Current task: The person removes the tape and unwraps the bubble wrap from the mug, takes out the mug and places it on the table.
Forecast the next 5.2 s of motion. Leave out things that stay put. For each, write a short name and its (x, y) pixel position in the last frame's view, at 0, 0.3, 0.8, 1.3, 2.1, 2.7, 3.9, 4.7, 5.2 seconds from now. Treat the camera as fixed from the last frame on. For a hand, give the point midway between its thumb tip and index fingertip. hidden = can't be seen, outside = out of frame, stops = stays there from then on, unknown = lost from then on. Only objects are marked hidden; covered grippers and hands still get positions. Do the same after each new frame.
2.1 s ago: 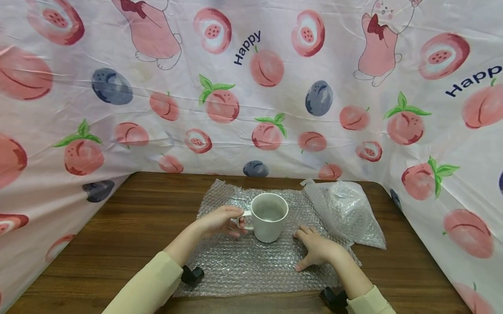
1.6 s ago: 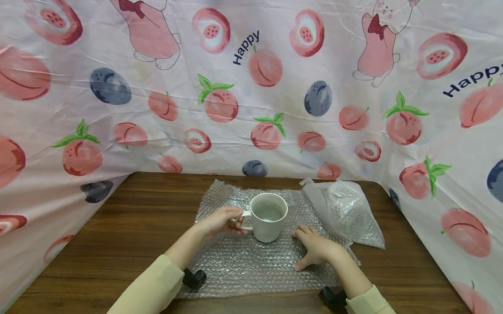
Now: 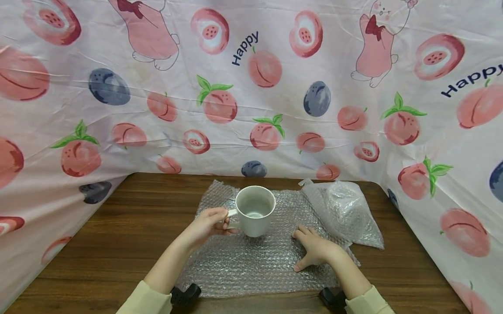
white ceramic mug: (255, 211) (249, 208) (238, 200) (224, 193) (196, 180) (177, 176) (167, 184) (166, 190) (165, 193)
left hand: (221, 217) (215, 215) (206, 209) (191, 203) (166, 194) (149, 192) (147, 197) (147, 202) (147, 203)

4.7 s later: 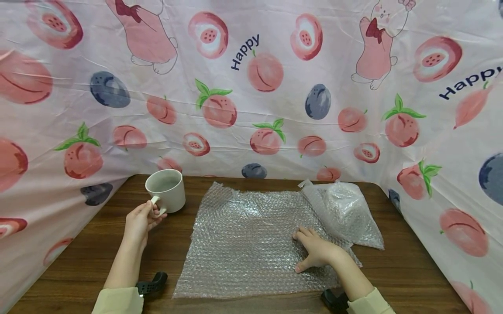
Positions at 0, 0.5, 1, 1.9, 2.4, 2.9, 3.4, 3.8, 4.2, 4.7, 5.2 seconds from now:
left hand: (148, 203) (148, 205) (149, 204) (148, 206) (148, 206) (149, 198) (176, 187) (208, 188) (231, 193) (256, 203) (281, 205)

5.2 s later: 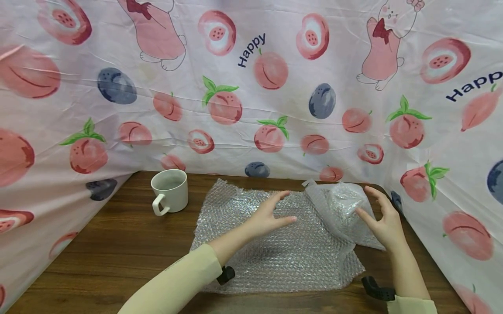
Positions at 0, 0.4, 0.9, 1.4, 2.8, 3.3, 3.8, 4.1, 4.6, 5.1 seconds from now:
bubble-wrapped mug: (348, 212) (348, 212) (348, 212) (348, 212) (350, 210) (351, 209) (351, 208) (353, 207) (355, 204) (359, 199)
left hand: (284, 203) (298, 203) (312, 205) (322, 203) (330, 203) (330, 202) (332, 202) (333, 203) (336, 203) (338, 197)

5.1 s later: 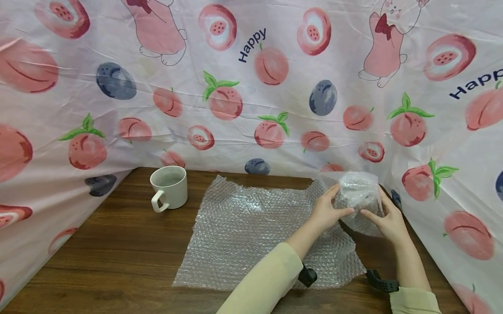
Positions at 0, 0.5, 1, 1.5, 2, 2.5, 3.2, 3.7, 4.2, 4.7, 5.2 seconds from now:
bubble-wrapped mug: (358, 197) (364, 192) (365, 188) (358, 186) (344, 186) (334, 188) (319, 192) (308, 196) (298, 198) (289, 199) (283, 204)
left hand: (337, 195) (341, 191) (342, 186) (335, 184) (321, 184) (311, 184) (296, 189) (285, 193) (276, 195) (266, 195) (262, 197)
right hand: (359, 196) (366, 191) (367, 188) (360, 186) (347, 187) (338, 189) (322, 193) (310, 198) (300, 200) (290, 201) (284, 206)

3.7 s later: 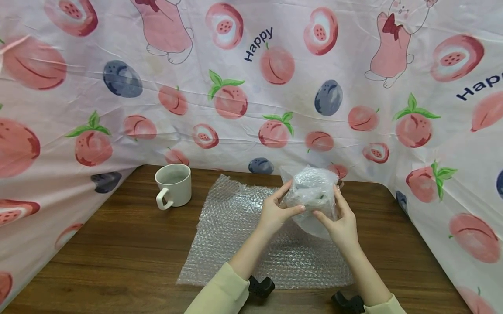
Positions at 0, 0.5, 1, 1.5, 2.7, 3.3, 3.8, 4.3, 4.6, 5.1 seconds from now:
bubble-wrapped mug: (312, 195) (302, 198) (293, 198) (287, 203) (285, 210) stops
left hand: (289, 192) (280, 194) (271, 194) (266, 196) (262, 201) stops
right hand: (315, 198) (305, 200) (294, 200) (288, 206) (286, 210) (287, 209) (292, 199) (280, 186) (270, 184) (261, 187)

